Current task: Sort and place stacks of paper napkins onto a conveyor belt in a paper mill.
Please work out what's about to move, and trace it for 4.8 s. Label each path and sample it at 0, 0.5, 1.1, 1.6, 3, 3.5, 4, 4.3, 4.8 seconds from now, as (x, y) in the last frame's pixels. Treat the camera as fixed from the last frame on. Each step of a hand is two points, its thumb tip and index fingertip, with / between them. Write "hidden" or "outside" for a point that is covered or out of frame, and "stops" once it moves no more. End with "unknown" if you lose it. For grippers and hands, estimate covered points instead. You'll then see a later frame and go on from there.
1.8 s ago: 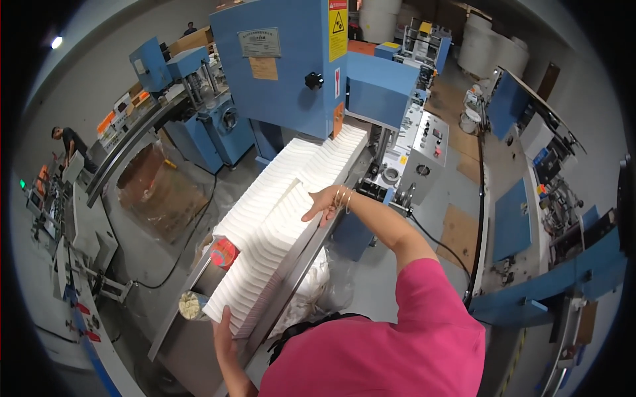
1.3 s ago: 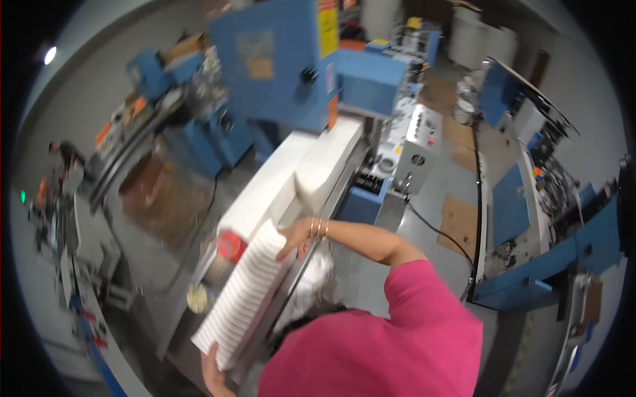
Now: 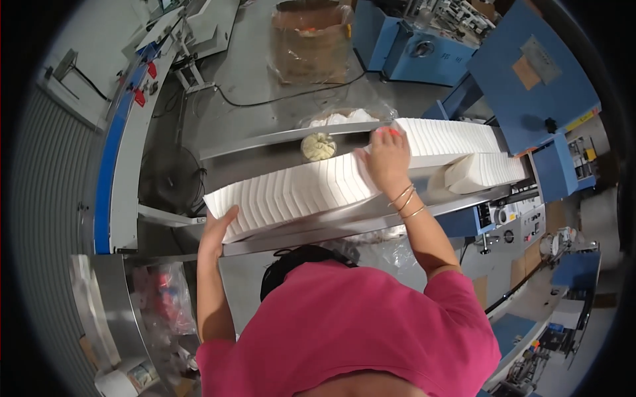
long row of white napkins: (293, 194) (302, 202) (299, 191) (297, 191) (299, 189) (294, 190) (298, 191) (302, 192) (309, 195)
tin can with pale yellow filling: (319, 148) (310, 148) (426, 184) (422, 176) (441, 173) stops
left hand: (235, 209)/(226, 198) (235, 219)/(223, 203) (224, 211)/(214, 200) (219, 212)/(214, 203) (214, 209)/(211, 203) stops
right hand: (359, 148)/(376, 134) (297, 164)/(306, 134) (421, 171)/(432, 167) (410, 182)/(434, 167) (425, 178)/(454, 168) (426, 176)/(444, 168) (445, 195)/(453, 197) (450, 188)/(457, 191) (404, 159)/(404, 155)

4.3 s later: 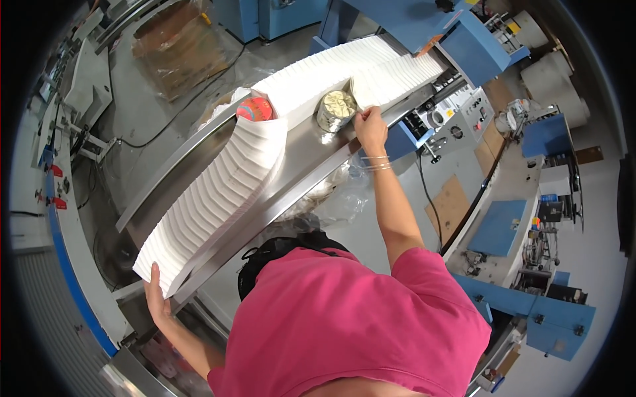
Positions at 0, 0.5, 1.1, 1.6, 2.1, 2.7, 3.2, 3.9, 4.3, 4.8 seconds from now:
long row of white napkins: (207, 202) (195, 212) (174, 239) (170, 255) (115, 360) outside outside outside outside outside
right hand: (358, 115)/(367, 114) (280, 115)/(282, 109) (266, 124)/(274, 138) (244, 171)/(252, 155) (134, 221)/(130, 190) (126, 372)/(130, 373) outside outside outside (126, 351)/(127, 358)

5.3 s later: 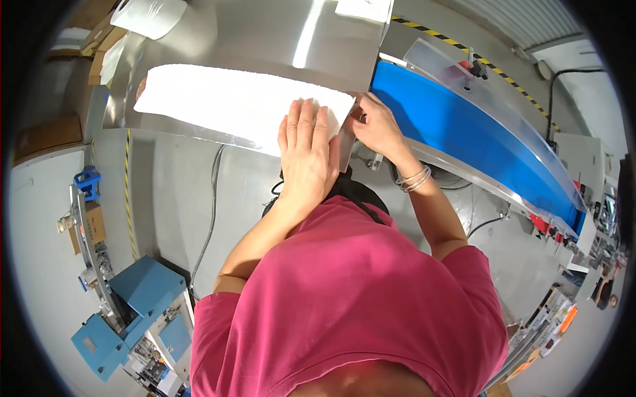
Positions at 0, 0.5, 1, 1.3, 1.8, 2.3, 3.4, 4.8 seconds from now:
small white napkin stack: hidden (344, 114) (410, 104) (472, 128) (472, 128) (472, 128) (472, 128) hidden
small white napkin stack: hidden hidden hidden hidden (382, 110) (495, 141) (495, 141) hidden
small white napkin stack: hidden hidden hidden hidden hidden (329, 117) (512, 154) (512, 154)
small white napkin stack: hidden hidden hidden hidden hidden hidden (374, 108) (554, 188)
left hand: (333, 142)/(321, 106) (320, 140)/(330, 122) (311, 128)/(309, 110) (309, 129)/(315, 112) (304, 127)/(301, 106) (306, 129)/(313, 115) (287, 119)/(282, 104) (281, 120)/(270, 93)
right hand: (349, 118)/(345, 93) (353, 123)/(347, 99) (426, 94)/(429, 103) (399, 106)/(412, 82) (402, 96)/(406, 101) (345, 124)/(343, 91) (393, 96)/(397, 99) (321, 107)/(321, 92)

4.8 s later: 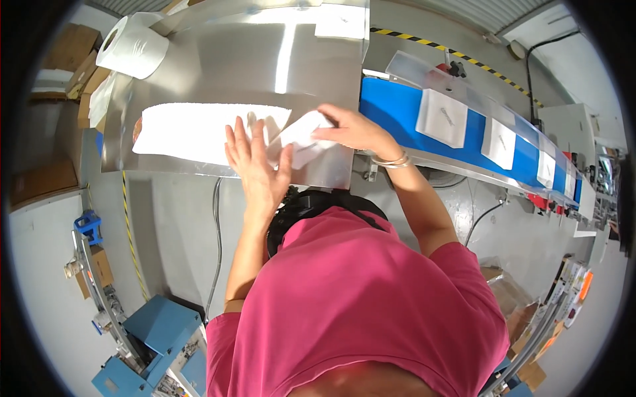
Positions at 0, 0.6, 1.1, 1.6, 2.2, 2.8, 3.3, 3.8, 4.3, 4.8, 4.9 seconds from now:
small white napkin stack: (303, 139) (537, 167) (537, 167) (537, 167) (537, 167) (537, 167) hidden hidden hidden hidden hidden
small white napkin stack: hidden (290, 131) (390, 108) (470, 130) (470, 130) (470, 130) (470, 130) hidden hidden hidden hidden
small white napkin stack: hidden hidden hidden (239, 138) (542, 173) (542, 173) (542, 173) (542, 173) hidden hidden hidden
small white napkin stack: hidden hidden hidden hidden (273, 126) (390, 104) (499, 160) stops
small white napkin stack: hidden hidden hidden hidden hidden hidden (244, 128) (405, 111) (514, 153) stops
small white napkin stack: hidden hidden hidden hidden hidden hidden hidden hidden (266, 132) (435, 117) (435, 117)
left hand: (282, 148)/(268, 123) (270, 149)/(273, 131) (260, 145)/(260, 127) (267, 144)/(263, 124) (254, 144)/(256, 129) (243, 140)/(237, 122) (253, 141)/(247, 123) (235, 140)/(234, 123) (241, 139)/(231, 124) (228, 139)/(230, 125) (229, 140)/(232, 127)
right hand: (318, 130)/(315, 115) (348, 121)/(348, 92) (404, 102)/(417, 103) (296, 133)/(287, 110) (350, 110)/(357, 86) (408, 99)/(421, 99) (281, 131)/(273, 111) (414, 99)/(435, 93) (286, 125)/(286, 108) (378, 97)/(394, 77) (311, 116)/(309, 86)

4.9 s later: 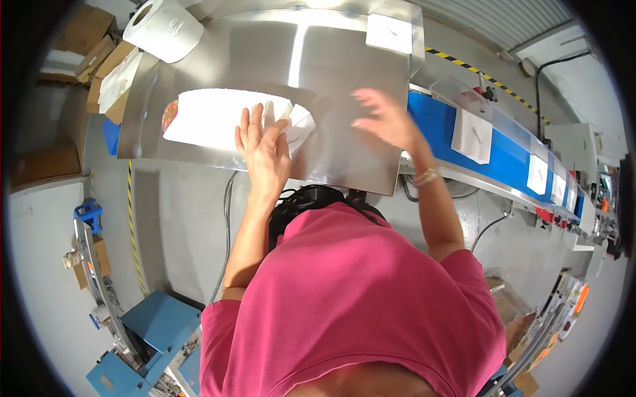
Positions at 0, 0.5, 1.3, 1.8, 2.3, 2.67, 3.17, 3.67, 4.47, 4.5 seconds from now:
small white napkin stack: (301, 124) (400, 121) (499, 155) (499, 155) (499, 155) (499, 155) (499, 155) hidden hidden hidden
small white napkin stack: hidden hidden (292, 133) (504, 156) (504, 156) (504, 156) (504, 156) (504, 156) hidden hidden
small white napkin stack: hidden hidden hidden (285, 118) (353, 120) (510, 157) stops
small white napkin stack: hidden hidden hidden hidden hidden hidden (316, 117) (519, 162) stops
small white napkin stack: hidden hidden hidden hidden hidden hidden hidden (264, 117) (404, 110) (510, 164)
left hand: (279, 136)/(285, 123) (267, 134)/(265, 115) (274, 130)/(264, 108) (265, 132)/(269, 117) (250, 128)/(244, 109) (252, 130)/(255, 114) (247, 125)/(238, 107) (244, 127)/(248, 112) (236, 124)/(238, 107) (236, 125)/(238, 109)
right hand: (361, 122)/(362, 93) (419, 113)/(423, 117) (328, 122)/(327, 111) (402, 112)/(414, 94) (373, 105)/(377, 107) (407, 103)/(423, 85) (342, 106)/(342, 99) (361, 105)/(368, 80) (433, 109)/(456, 99) (415, 107)/(434, 93)

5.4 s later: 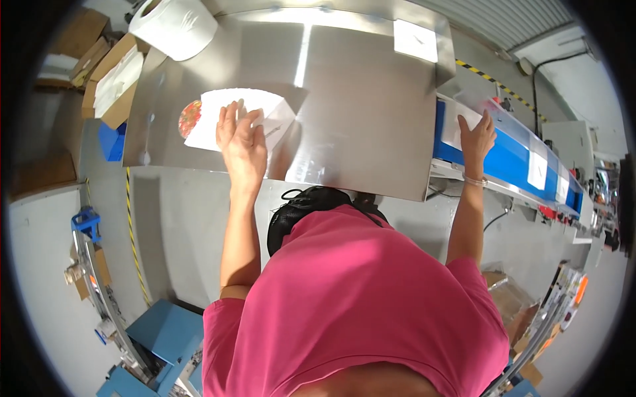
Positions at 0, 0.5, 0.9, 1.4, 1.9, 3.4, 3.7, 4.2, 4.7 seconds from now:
small white napkin stack: (459, 126) (524, 166) (524, 166) (524, 166) (524, 166) hidden hidden hidden hidden
small white napkin stack: hidden (294, 126) (453, 124) (495, 146) (495, 146) hidden hidden hidden hidden
small white napkin stack: hidden hidden hidden (254, 124) (560, 187) (560, 187) (560, 187) hidden hidden
small white napkin stack: hidden hidden hidden hidden (423, 118) (545, 174) (545, 174) (545, 174) hidden
small white napkin stack: hidden hidden hidden hidden hidden (457, 124) (560, 188) stops
small white napkin stack: hidden hidden hidden hidden hidden hidden hidden (356, 112) (471, 130)
left hand: (256, 129)/(257, 113) (266, 127)/(254, 104) (246, 127)/(246, 110) (260, 130)/(260, 116) (236, 126)/(235, 107) (226, 125)/(227, 107) (229, 129)/(234, 112) (218, 127)/(212, 111) (227, 131)/(228, 116)
right hand: (455, 114)/(475, 108) (308, 119)/(305, 102) (456, 116)/(470, 117) (283, 122)/(274, 96) (436, 110)/(436, 112) (464, 113)/(483, 112) (312, 109)/(310, 83) (370, 97)/(375, 100) (355, 105)/(362, 79)

